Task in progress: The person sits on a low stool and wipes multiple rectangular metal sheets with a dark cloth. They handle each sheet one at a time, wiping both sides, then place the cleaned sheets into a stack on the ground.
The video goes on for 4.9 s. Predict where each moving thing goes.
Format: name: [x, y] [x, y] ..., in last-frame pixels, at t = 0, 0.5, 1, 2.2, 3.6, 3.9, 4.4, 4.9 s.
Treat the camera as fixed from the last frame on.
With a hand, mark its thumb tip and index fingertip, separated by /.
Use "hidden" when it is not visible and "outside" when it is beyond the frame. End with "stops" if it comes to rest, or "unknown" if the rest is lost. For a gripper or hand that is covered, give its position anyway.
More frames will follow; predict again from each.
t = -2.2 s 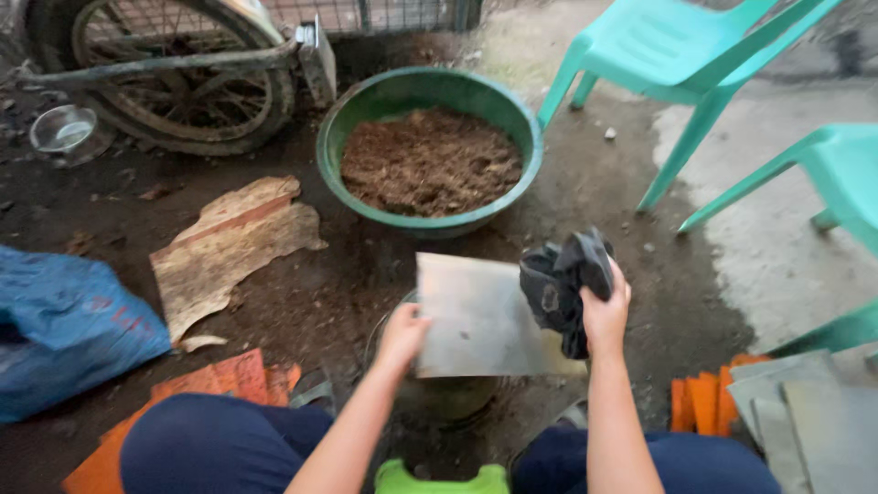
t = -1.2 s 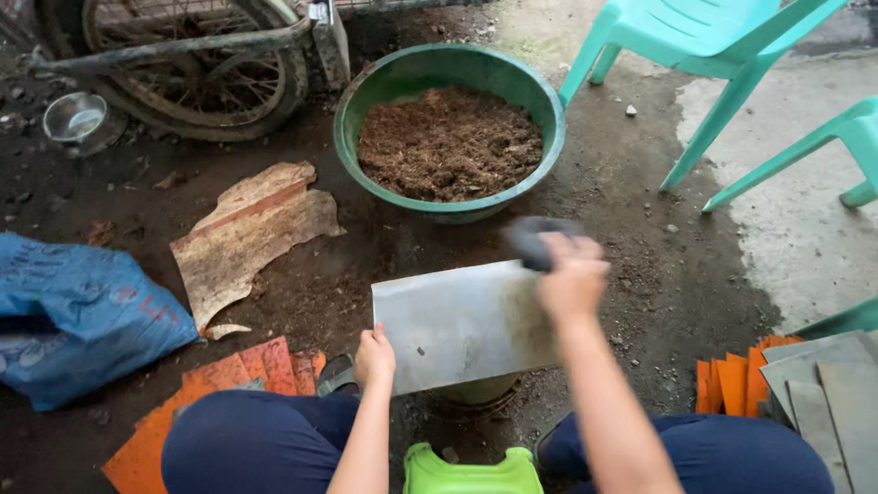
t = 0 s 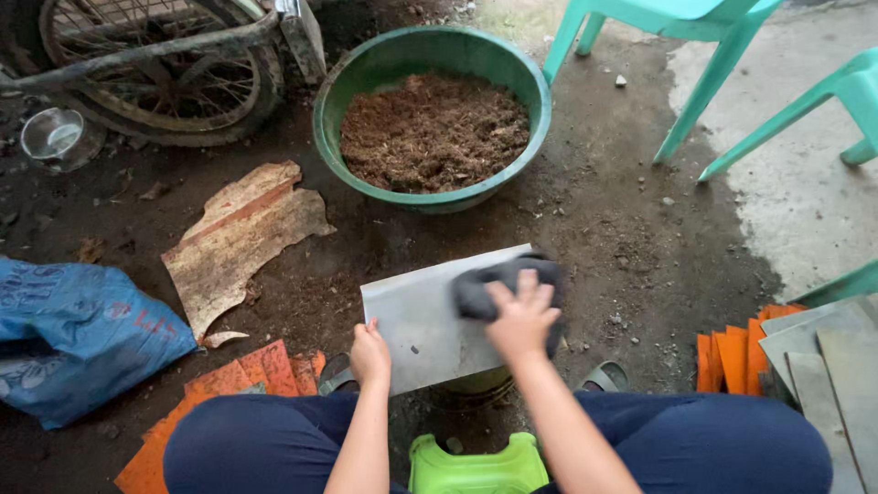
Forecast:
dark cloth: [505, 291] [588, 245] [458, 244] [517, 184] [626, 226] [465, 274] [535, 281] [498, 314]
stained metal sheet with a dark spot: [450, 318] [453, 281] [416, 274] [482, 231] [441, 233] [407, 278] [415, 283] [365, 266]
left hand: [371, 308]/[370, 323] [366, 250]/[364, 242] [335, 261]/[330, 248] [386, 245]/[350, 207] [369, 203]/[359, 199] [328, 263]/[328, 264] [307, 276]/[311, 281] [239, 282]/[247, 280]
right hand: [493, 315]/[491, 283] [601, 221]/[620, 184] [495, 247]/[482, 218] [536, 174]/[529, 138] [611, 216]/[613, 186] [493, 263]/[474, 233] [552, 252]/[547, 240] [520, 282]/[516, 261]

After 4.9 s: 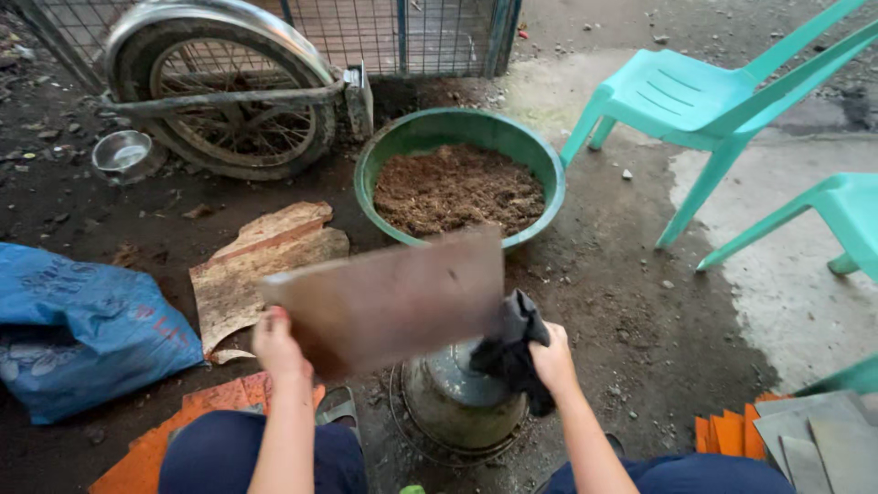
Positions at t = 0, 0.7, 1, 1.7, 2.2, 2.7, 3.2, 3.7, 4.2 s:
dark cloth: [512, 350] [501, 369] [501, 369] [501, 369] [469, 368] [466, 362] [468, 369] [465, 365] [461, 353]
stained metal sheet with a dark spot: [387, 302] [501, 288] [814, 336] [779, 445] stops
gray rectangular metal sheet: outside outside outside outside outside outside outside [146, 479] [150, 430]
left hand: [275, 298]/[281, 298] [372, 304]/[393, 298] [317, 293]/[327, 280] [166, 493]/outside outside outside outside [268, 419]/[209, 422] [138, 398]/[135, 405]
right hand: [528, 337]/[526, 317] [533, 346]/[525, 330] [820, 431]/[814, 406] [819, 395]/[813, 381] [456, 378]/[465, 330] [458, 381]/[468, 333] [468, 383]/[476, 336] [478, 392]/[479, 342] [480, 391]/[464, 345]

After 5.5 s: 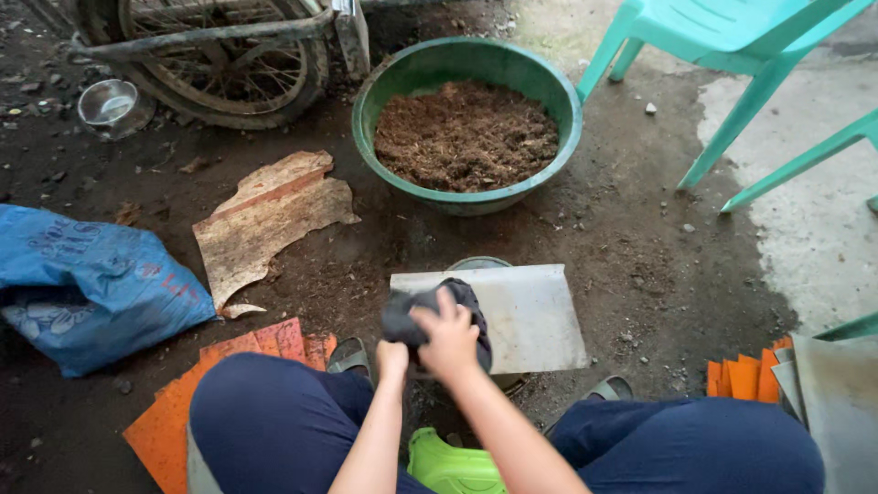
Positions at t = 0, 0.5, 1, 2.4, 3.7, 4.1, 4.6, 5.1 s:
dark cloth: [434, 320] [614, 299] [456, 282] [608, 260] [448, 315] [598, 290] [450, 274] [609, 271]
gray rectangular metal sheet: [488, 321] [482, 314] [489, 305] [491, 290] [484, 311] [478, 313] [474, 306] [472, 310]
left hand: [397, 326]/[390, 323] [406, 316]/[400, 321] [407, 318]/[401, 316] [431, 238]/[419, 235] [398, 306]/[385, 314] [403, 301]/[390, 310] [394, 302]/[390, 307] [398, 284]/[397, 281]
right hand: [429, 339]/[416, 303] [611, 284]/[617, 262] [443, 305]/[435, 275] [617, 240]/[634, 215] [442, 323]/[429, 300] [589, 293]/[598, 262] [436, 272]/[423, 259] [608, 261]/[610, 233]

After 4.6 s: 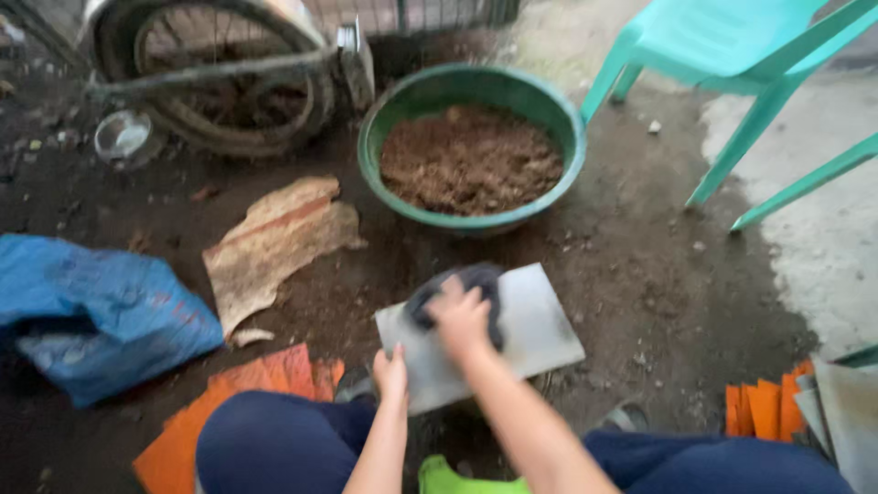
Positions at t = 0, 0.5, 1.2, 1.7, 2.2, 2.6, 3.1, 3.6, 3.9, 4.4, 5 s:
dark cloth: [457, 302] [618, 297] [556, 249] [573, 336] [662, 199] [587, 203] [612, 243] [550, 321] [612, 280] [568, 310] [623, 300]
gray rectangular metal sheet: [480, 338] [480, 337] [466, 297] [462, 305] [530, 233] [510, 261] [498, 264] [484, 256] [490, 272] [446, 286] [473, 304]
left hand: [401, 330]/[397, 335] [404, 312]/[403, 309] [391, 282]/[390, 274] [382, 298]/[380, 281] [433, 296]/[418, 281] [425, 237]/[401, 197] [504, 208]/[490, 193] [469, 197]/[455, 190] [405, 240]/[397, 237] [348, 274]/[348, 274] [391, 302]/[395, 305]
right hand: [442, 301]/[429, 288] [617, 287]/[617, 258] [563, 267]/[551, 245] [560, 312]/[566, 280] [667, 224]/[663, 190] [599, 222]/[594, 193] [617, 229]/[629, 194] [547, 311]/[555, 285] [608, 286]/[603, 256] [571, 288]/[575, 256] [629, 290]/[637, 256]

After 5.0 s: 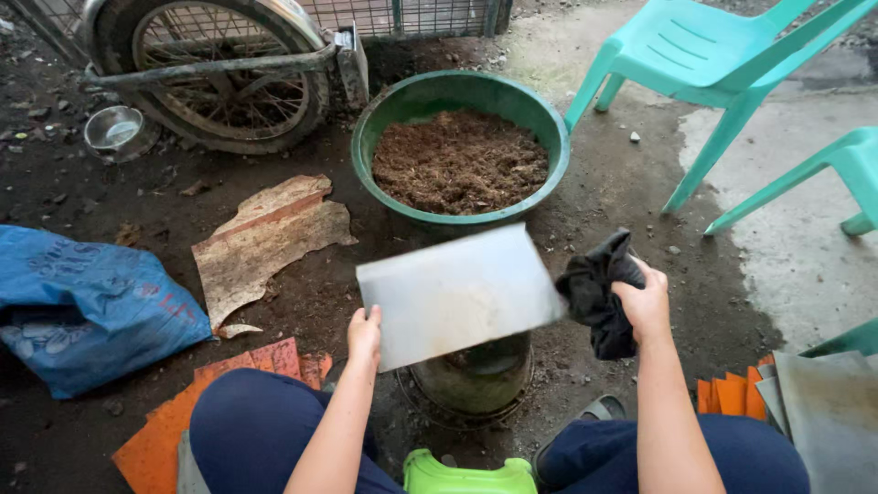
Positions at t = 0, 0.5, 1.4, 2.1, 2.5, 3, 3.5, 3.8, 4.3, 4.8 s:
dark cloth: [601, 292] [428, 326] [437, 302] [597, 307] [606, 306] [472, 290] [527, 286] [567, 246] [538, 289] [598, 302]
gray rectangular metal sheet: [460, 296] [468, 320] [470, 323] [474, 284] [475, 320] [469, 313] [461, 318] [472, 330] [463, 336] [474, 327]
left hand: [381, 293]/[384, 297] [380, 323]/[378, 323] [385, 319]/[381, 327] [406, 249]/[404, 245] [432, 379]/[449, 373] [401, 320]/[394, 331] [392, 332]/[388, 330] [388, 336]/[384, 334] [387, 338]/[384, 337] [450, 427]/[449, 433]
right hand: [607, 283]/[614, 251] [409, 359]/[400, 319] [423, 315]/[411, 297] [606, 283]/[626, 265] [616, 284]/[631, 268] [490, 289]/[490, 269] [544, 304]/[533, 280] [570, 266]/[567, 244] [521, 296]/[513, 271] [618, 279]/[630, 255]

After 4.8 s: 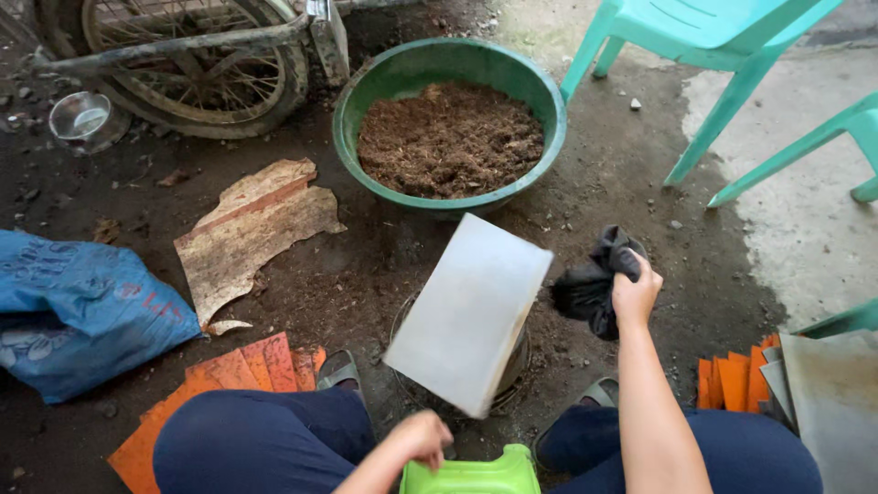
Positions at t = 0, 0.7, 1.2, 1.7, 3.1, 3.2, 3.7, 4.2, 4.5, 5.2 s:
dark cloth: [598, 284] [590, 282] [544, 257] [464, 288] [494, 258] [430, 302] [549, 256] [457, 294] [537, 303] [433, 247]
gray rectangular metal sheet: [469, 314] [468, 312] [457, 324] [471, 323] [464, 323] [473, 320] [467, 322] [451, 315] [446, 314] [478, 295]
left hand: [448, 418]/[447, 423] [446, 242]/[438, 242] [350, 314]/[321, 324] [392, 323]/[394, 328] [378, 322]/[383, 334] [375, 323]/[380, 334] [373, 322]/[378, 335] [359, 324]/[364, 338] [359, 323]/[364, 336] [375, 300]/[378, 290]
right hand: [619, 259]/[631, 234] [614, 259]/[628, 235] [563, 244]/[577, 213] [436, 312]/[439, 269] [500, 284]/[489, 261] [435, 313]/[414, 292] [551, 267]/[547, 244] [468, 317]/[451, 294] [532, 325]/[520, 296] [457, 296]/[433, 254]

